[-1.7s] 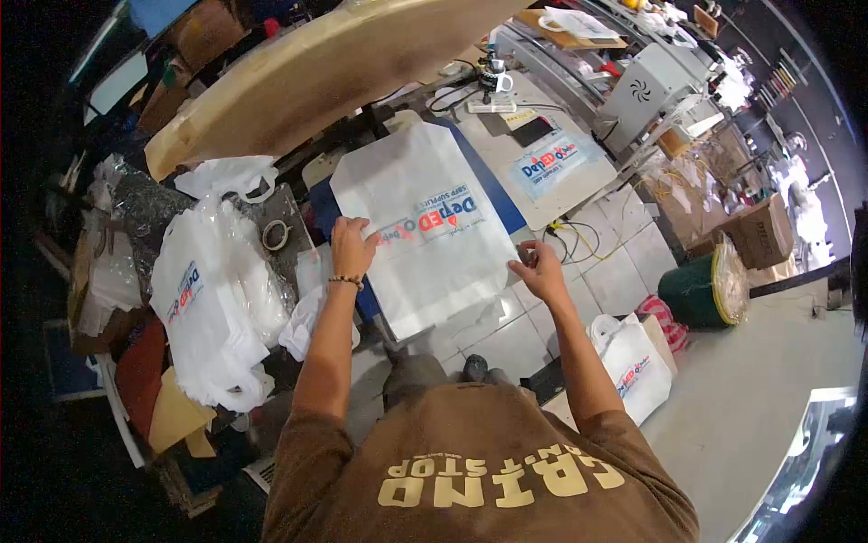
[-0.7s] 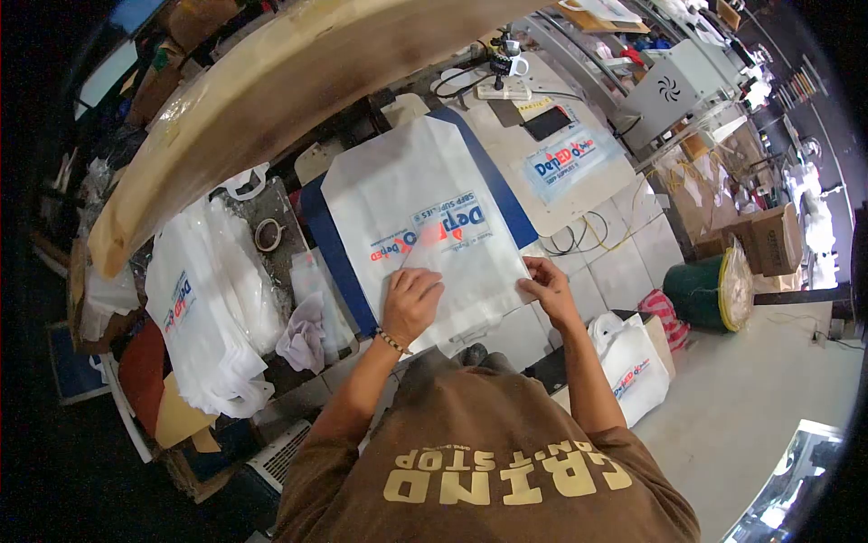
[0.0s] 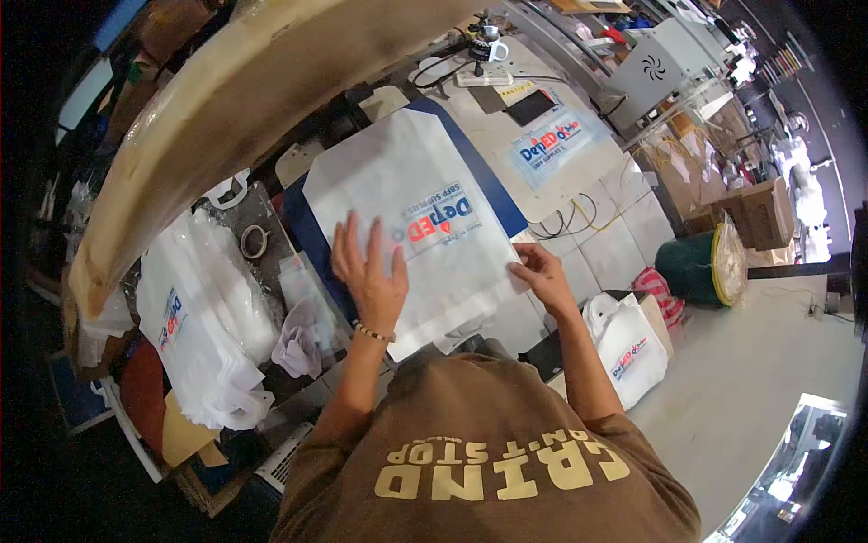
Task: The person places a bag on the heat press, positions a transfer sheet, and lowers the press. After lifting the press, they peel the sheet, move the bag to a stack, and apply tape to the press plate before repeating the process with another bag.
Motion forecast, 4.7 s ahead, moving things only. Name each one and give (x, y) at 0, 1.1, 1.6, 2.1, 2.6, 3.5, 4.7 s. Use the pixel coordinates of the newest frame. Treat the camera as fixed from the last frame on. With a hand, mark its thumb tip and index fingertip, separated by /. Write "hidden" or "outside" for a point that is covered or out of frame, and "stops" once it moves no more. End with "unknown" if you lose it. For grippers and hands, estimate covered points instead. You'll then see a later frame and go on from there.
white printed tote bag: (411, 231) (419, 230) (417, 230) (415, 229) (415, 231) (432, 227) (611, 359)
clear transfer film: (423, 225) (423, 225) (418, 229) (419, 226) (396, 217) (257, 299) hidden
left hand: (397, 246)/(377, 215) (462, 214)/(457, 214) (458, 209)/(452, 209) (447, 200)/(443, 200) (425, 183)/(421, 183) (221, 255)/(222, 257) (304, 397)/(301, 390)
right hand: (510, 265)/(511, 247) (506, 259)/(506, 234) (506, 261)/(505, 235) (507, 261)/(507, 235) (505, 261)/(505, 235) (506, 239)/(518, 224) (588, 369)/(586, 364)

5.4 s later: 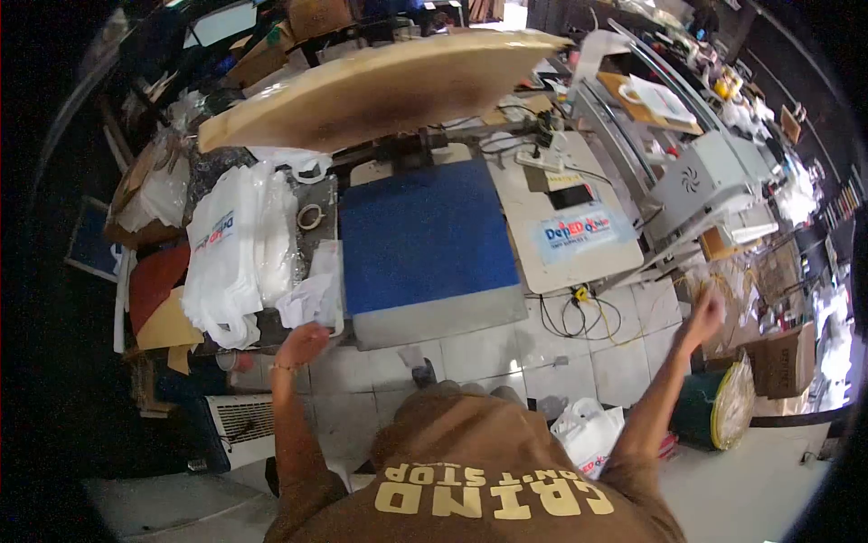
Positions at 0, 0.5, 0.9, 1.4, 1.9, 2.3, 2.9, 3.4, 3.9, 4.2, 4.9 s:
heat press upper platen with lever: (387, 95) (400, 155) (410, 199) (422, 248) (434, 253) (435, 247) (419, 260) stops
roll of masking tape: (311, 216) (311, 216) (311, 216) (311, 216) (311, 216) (311, 216) (311, 216) (315, 200) (302, 217) (301, 226) (301, 234)

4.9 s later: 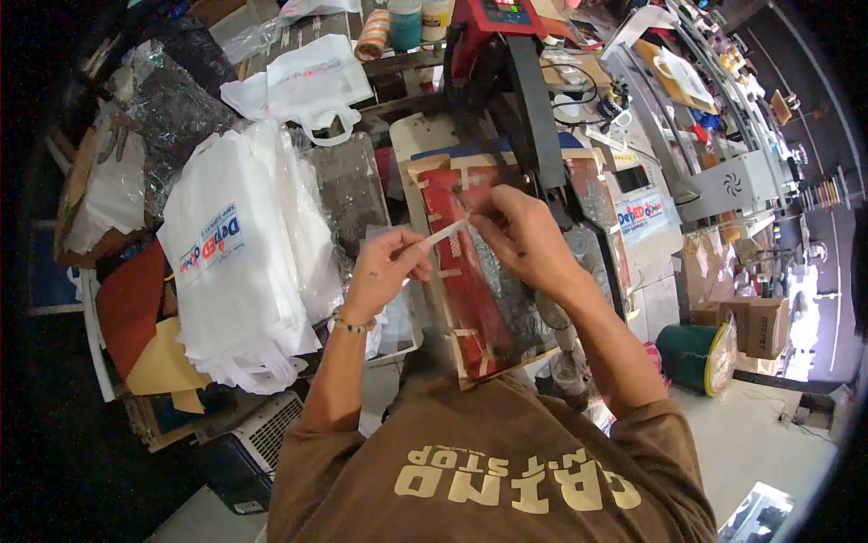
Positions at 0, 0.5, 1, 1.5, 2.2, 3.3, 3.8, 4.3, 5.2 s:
roll of masking tape: (401, 254) (342, 207) (345, 199) stops
strip of masking tape: (446, 232) (530, 158) (545, 251) (502, 117) (457, 174) (451, 182) (452, 183) (451, 191) hidden
left hand: (423, 241)/(426, 246) (345, 200)/(349, 196) (388, 182)/(374, 148) (431, 181)/(441, 170) (423, 152)/(420, 153) (444, 168)/(445, 160) (448, 174)/(448, 162) (451, 182)/(446, 162) (451, 202)/(443, 163)
right hand: (479, 216)/(485, 208) (566, 167)/(568, 169) (573, 262)/(580, 255) (510, 138)/(518, 131) (460, 189)/(460, 181) (459, 198)/(453, 193) (451, 189)/(448, 190) (456, 196)/(452, 199) (497, 161)/(498, 155)

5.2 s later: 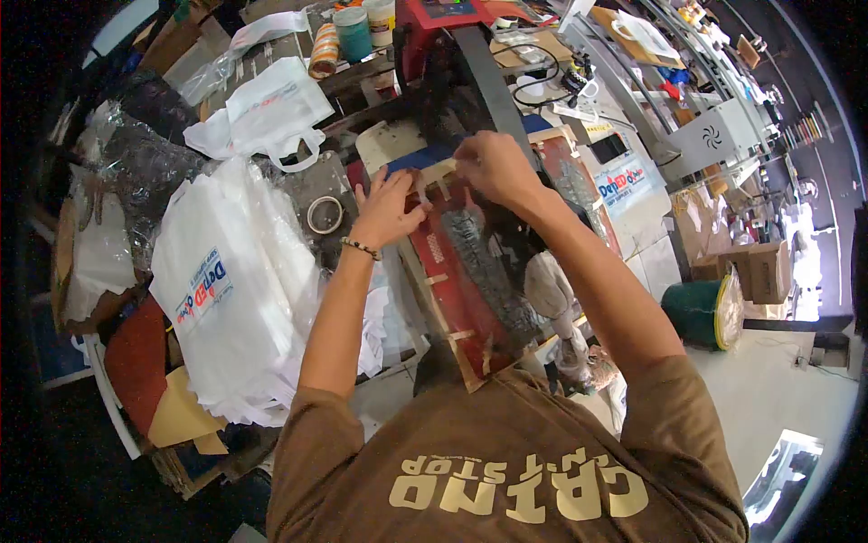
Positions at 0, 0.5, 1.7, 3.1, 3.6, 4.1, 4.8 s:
left hand: (425, 207)/(410, 169) (423, 205)/(421, 173) (458, 210)/(452, 177) stops
right hand: (462, 160)/(462, 153) (452, 192)/(442, 179) (544, 144)/(548, 140) (534, 154)/(547, 156) (549, 163)/(552, 137) (565, 159)/(559, 137) (558, 175)/(544, 147)

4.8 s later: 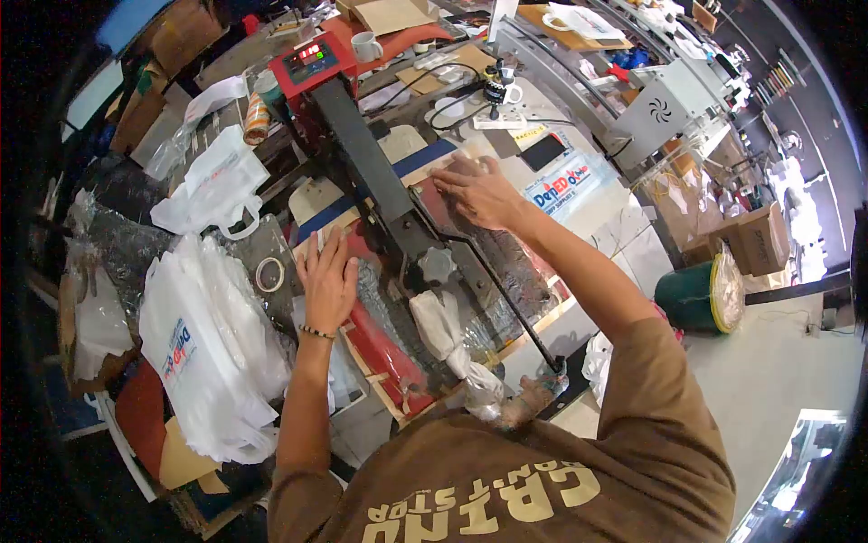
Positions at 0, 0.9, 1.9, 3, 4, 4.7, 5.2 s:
roll of masking tape: (270, 274) (270, 274) (386, 195) (483, 207) (452, 200) hidden hidden
strip of masking tape: hidden hidden hidden (468, 160) (442, 173) (447, 189) (441, 178)
left hand: (351, 259)/(343, 235) (296, 253)/(292, 240) (369, 242)/(360, 208) (502, 188)/(480, 183) (471, 187)/(462, 194) (467, 196)/(457, 207) (446, 184)/(435, 188)
right hand: (458, 201)/(436, 175) (462, 201)/(443, 187) (501, 219)/(486, 152) (448, 131)/(444, 130) (424, 165)/(419, 160) (439, 182)/(429, 167) (444, 179)/(429, 164)

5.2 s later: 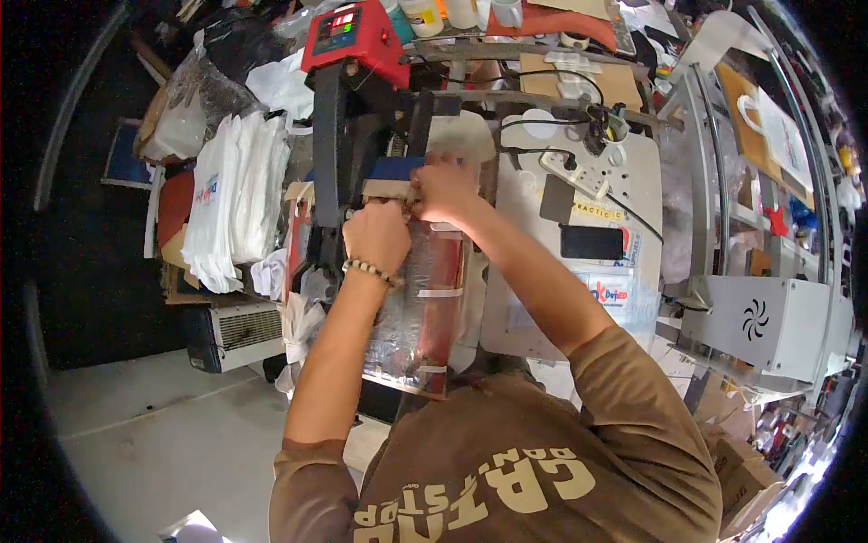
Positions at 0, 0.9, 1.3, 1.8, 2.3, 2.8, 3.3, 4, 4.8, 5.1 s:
roll of masking tape: hidden (405, 257) (380, 310) (394, 356) (441, 326) (653, 196) (638, 174) stops
left hand: (398, 219)/(389, 215) (402, 208)/(394, 204) (383, 274)/(378, 271) (402, 346)/(392, 330) (459, 329)/(446, 291) (411, 187)/(418, 173) (389, 188)/(400, 178) (385, 177)/(381, 173) (233, 234)/(230, 236) (244, 313)/(234, 305)
right hand: (416, 209)/(420, 182) (419, 200)/(420, 182) (409, 208)/(417, 178) (410, 230)/(419, 212) (454, 337)/(450, 317) (639, 190)/(645, 191) (630, 193)/(633, 183) (423, 214)/(418, 205) (412, 186)/(411, 176) (304, 284)/(309, 266)

